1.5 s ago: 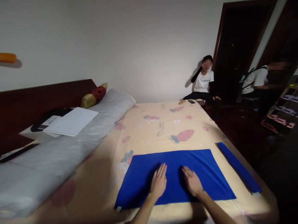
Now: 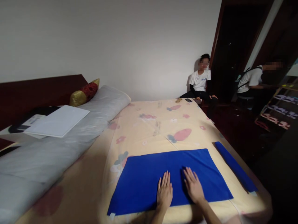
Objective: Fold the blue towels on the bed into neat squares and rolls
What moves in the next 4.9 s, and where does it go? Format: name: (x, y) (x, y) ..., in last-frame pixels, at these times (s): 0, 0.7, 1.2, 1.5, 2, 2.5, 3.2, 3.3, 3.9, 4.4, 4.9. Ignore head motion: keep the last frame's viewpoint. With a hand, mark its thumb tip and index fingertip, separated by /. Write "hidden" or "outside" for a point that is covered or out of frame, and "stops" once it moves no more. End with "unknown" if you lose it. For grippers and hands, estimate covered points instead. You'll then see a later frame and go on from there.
left hand: (169, 184)/(170, 173) (162, 185)/(164, 174) (137, 183)/(136, 174) (166, 180)/(167, 170) (150, 171)/(150, 161) (138, 162)/(136, 153) (169, 159)/(170, 150) (167, 159)/(167, 151) (136, 160)/(133, 155) (157, 179)/(158, 169) (136, 187)/(136, 176)
right hand: (185, 180)/(184, 170) (174, 186)/(171, 175) (175, 186)/(171, 174) (175, 180)/(173, 171) (190, 171)/(189, 161) (200, 159)/(199, 151) (169, 160)/(167, 153) (171, 160)/(170, 153) (203, 155)/(204, 149) (186, 176)/(186, 165) (202, 178)/(204, 167)

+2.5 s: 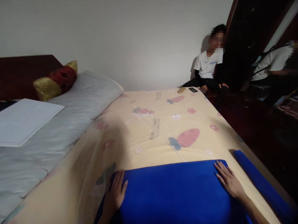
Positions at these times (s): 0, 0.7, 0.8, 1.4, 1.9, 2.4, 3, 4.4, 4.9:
blue towel: (175, 196) (175, 196) (175, 196) (175, 196) (175, 196) (175, 196) (175, 196) (178, 203) (177, 203)
left hand: (128, 182)/(126, 170) (172, 177)/(174, 165) (169, 178)/(170, 166) (126, 182)/(122, 171) (156, 212)/(158, 195) outside/(125, 208) outside/(109, 215) (171, 164)/(173, 163) (172, 163)/(173, 165)
right hand: (215, 177)/(213, 164) (173, 179)/(169, 168) (176, 179)/(173, 167) (220, 172)/(220, 161) (198, 206)/(197, 189) (222, 213)/(224, 195) outside/(239, 205) unknown

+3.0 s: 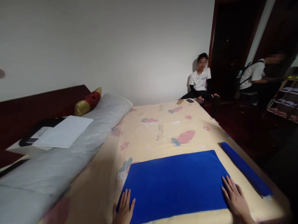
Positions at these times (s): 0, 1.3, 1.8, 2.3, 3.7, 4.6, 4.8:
blue towel: (176, 183) (180, 185) (179, 184) (185, 181) (180, 208) (174, 153) (179, 169)
left hand: (133, 200)/(130, 189) (173, 154)/(174, 154) (173, 154)/(174, 155) (158, 143)/(156, 144) outside (141, 171)/(143, 168) (156, 198)/(156, 199)

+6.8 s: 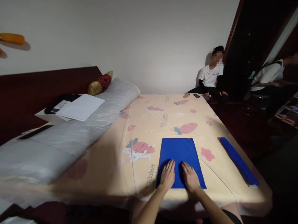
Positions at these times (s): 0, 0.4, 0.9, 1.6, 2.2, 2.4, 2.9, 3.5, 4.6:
left hand: (173, 173)/(175, 165) (172, 181)/(170, 168) (170, 177)/(170, 166) (169, 167)/(170, 157) (170, 145)/(170, 138) (167, 144)/(164, 137) (175, 157)/(176, 148) (172, 174)/(175, 163) (157, 188)/(162, 186)
right hand: (185, 173)/(182, 167) (189, 183)/(193, 170) (185, 180)/(186, 168) (187, 172)/(188, 161) (177, 147)/(177, 142) (187, 145)/(189, 139) (180, 157)/(179, 149) (183, 174)/(182, 163) (204, 189)/(199, 183)

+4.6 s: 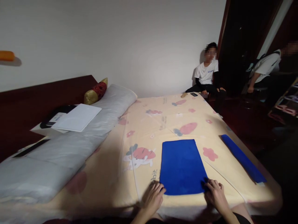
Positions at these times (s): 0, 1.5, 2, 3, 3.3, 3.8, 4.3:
left hand: (160, 195)/(166, 192) (159, 197)/(165, 189) (177, 192)/(182, 186) (159, 193)/(166, 186) (162, 189)/(166, 185) (160, 194)/(162, 194) (158, 193)/(165, 189)
right hand: (210, 192)/(204, 185) (180, 201)/(175, 187) (200, 192)/(196, 180) (207, 193)/(203, 185) (208, 187)/(203, 181) (211, 185)/(207, 180) (210, 191)/(205, 185)

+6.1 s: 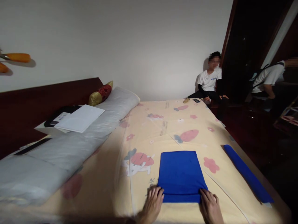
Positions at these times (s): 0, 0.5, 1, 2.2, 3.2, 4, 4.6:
left hand: (164, 196)/(166, 191) (163, 199)/(168, 188) (169, 197)/(172, 185) (160, 207)/(170, 196) (172, 190)/(176, 180) (165, 186)/(168, 176) (165, 187)/(169, 178)
right hand: (200, 201)/(196, 190) (201, 198)/(199, 187) (193, 195)/(191, 184) (206, 206)/(199, 195) (190, 189)/(186, 181) (197, 184)/(194, 175) (198, 185)/(195, 177)

